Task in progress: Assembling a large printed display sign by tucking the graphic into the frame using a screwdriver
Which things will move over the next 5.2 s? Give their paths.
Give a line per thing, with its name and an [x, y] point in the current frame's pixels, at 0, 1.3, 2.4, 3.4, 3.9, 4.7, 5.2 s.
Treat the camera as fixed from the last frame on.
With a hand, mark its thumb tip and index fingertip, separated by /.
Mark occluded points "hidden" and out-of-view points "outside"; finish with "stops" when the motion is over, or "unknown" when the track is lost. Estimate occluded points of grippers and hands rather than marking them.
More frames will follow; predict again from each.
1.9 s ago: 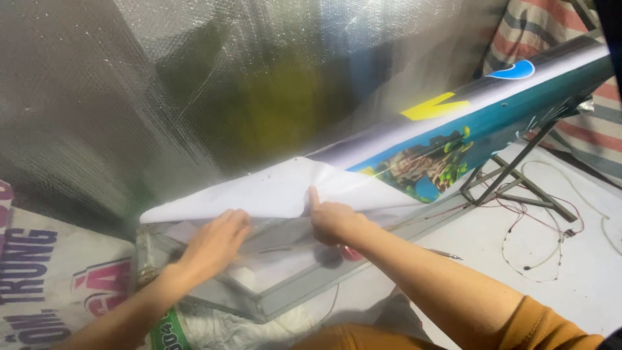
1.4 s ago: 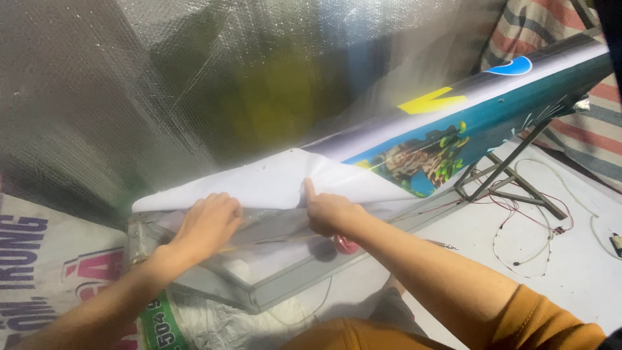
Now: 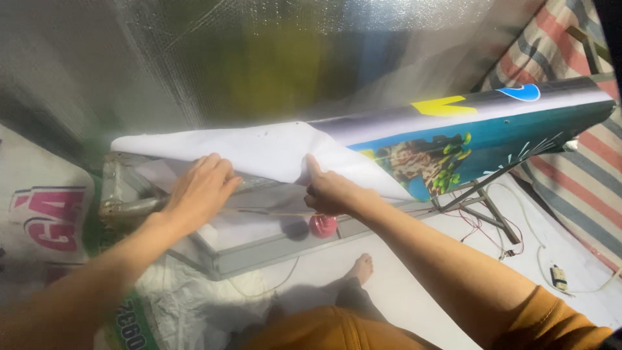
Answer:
blue and orange screwdriver: hidden [313, 172] [241, 123] [228, 128] [224, 118] [228, 119] [233, 120]
left hand: [236, 183]/[226, 182] [231, 190]/[233, 180] [239, 195]/[234, 184] [242, 193]/[237, 184] [236, 189]/[234, 182] stops
right hand: [308, 200]/[308, 160] [302, 176]/[312, 151] [215, 81]/[240, 80] [197, 89]/[214, 78] [207, 73]/[226, 42] [219, 76]/[219, 56] [224, 78]/[226, 58]

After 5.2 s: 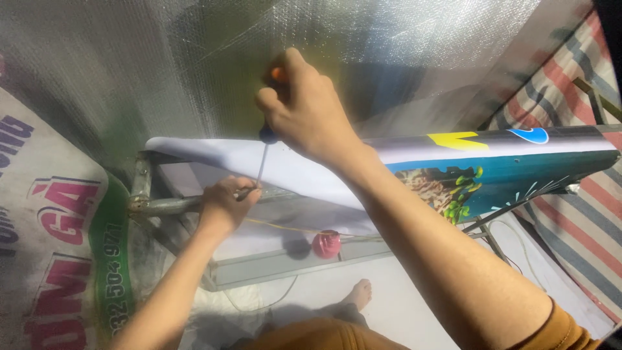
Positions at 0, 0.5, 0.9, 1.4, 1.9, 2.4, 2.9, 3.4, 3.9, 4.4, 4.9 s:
right hand: [268, 92]/[271, 75] [272, 92]/[272, 68] [271, 81]/[293, 68] [261, 83]/[273, 70] [239, 94]/[262, 85] [240, 81]/[267, 79] [259, 83]/[266, 71] [259, 85]/[274, 61] [236, 77]/[261, 91] [233, 83]/[254, 88] [245, 92]/[262, 78]

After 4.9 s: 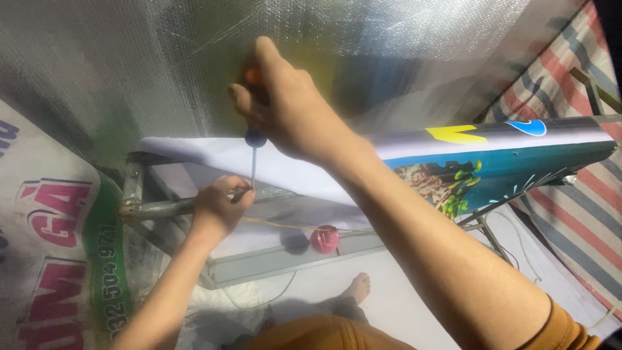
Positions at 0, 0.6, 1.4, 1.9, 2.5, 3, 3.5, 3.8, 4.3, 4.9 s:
blue and orange screwdriver: [256, 134] [251, 136] [240, 138] [243, 133] [265, 127] [260, 131] [263, 131] [266, 136] [261, 133] [258, 136]
left hand: [250, 194]/[248, 192] [250, 196]/[248, 188] [251, 195]/[247, 192] [251, 196]/[245, 193] [246, 199]/[247, 194] stops
right hand: [231, 92]/[249, 78] [232, 98]/[225, 84] [219, 97]/[224, 85] [225, 100]/[223, 85] [262, 93]/[269, 80] [250, 77]/[254, 81] [240, 70]/[254, 65] [261, 108]/[251, 76] [233, 84]/[236, 55] [239, 100]/[229, 72]

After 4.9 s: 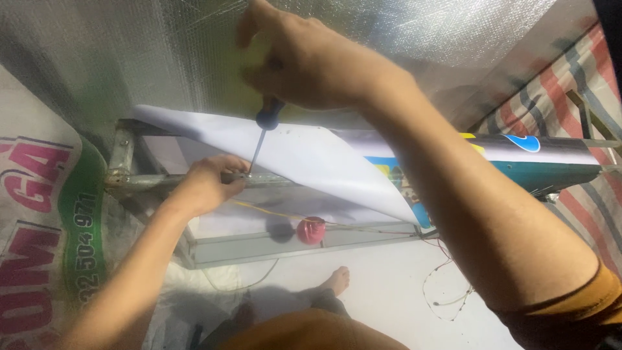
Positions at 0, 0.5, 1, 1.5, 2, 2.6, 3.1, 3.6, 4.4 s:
right hand: [255, 72]/[247, 41] [270, 66]/[240, 26] [249, 71]/[250, 39] [270, 75]/[243, 25] [251, 53]/[258, 42] [255, 86]/[240, 11] [275, 77]/outside [280, 90]/[245, 23] [286, 95]/[242, 36]

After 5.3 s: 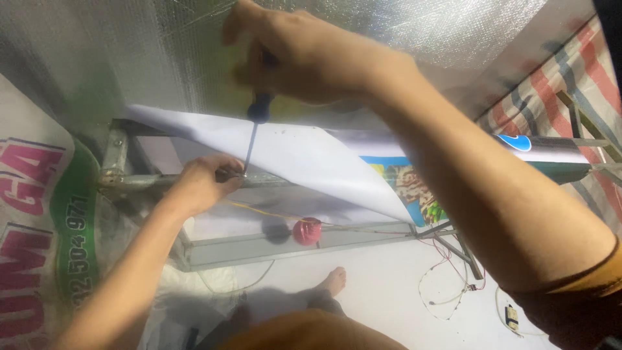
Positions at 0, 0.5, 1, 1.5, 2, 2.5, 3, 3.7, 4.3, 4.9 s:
blue and orange screwdriver: [259, 109] [271, 106] [269, 107] [268, 112] [268, 111] [272, 112] [274, 112] [267, 107] stops
right hand: [241, 74]/[234, 41] [256, 46]/[279, 71] [268, 53]/[247, 27] [267, 90]/[224, 8] [280, 77]/[231, 23] [253, 59]/[242, 19] [276, 52]/[239, 19] [277, 73]/[232, 22] [247, 53]/[235, 21] [276, 64]/[223, 11]

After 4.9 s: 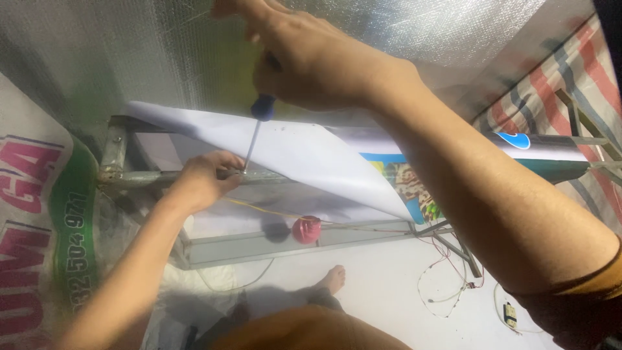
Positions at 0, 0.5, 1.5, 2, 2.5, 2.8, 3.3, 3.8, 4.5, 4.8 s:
blue and orange screwdriver: [262, 107] [260, 110] [274, 114] [265, 115] [260, 118] [266, 114] [266, 116] [272, 114] [355, 170] [346, 199]
right hand: [275, 62]/[222, 9] [263, 65]/[217, 15] [264, 61]/[235, 12] [254, 90]/[220, 26] [258, 96]/[206, 26] [268, 61]/[225, 16] [274, 88]/[221, 25] [289, 91]/[237, 38] [383, 157]/[374, 168] [377, 222]/[364, 199]

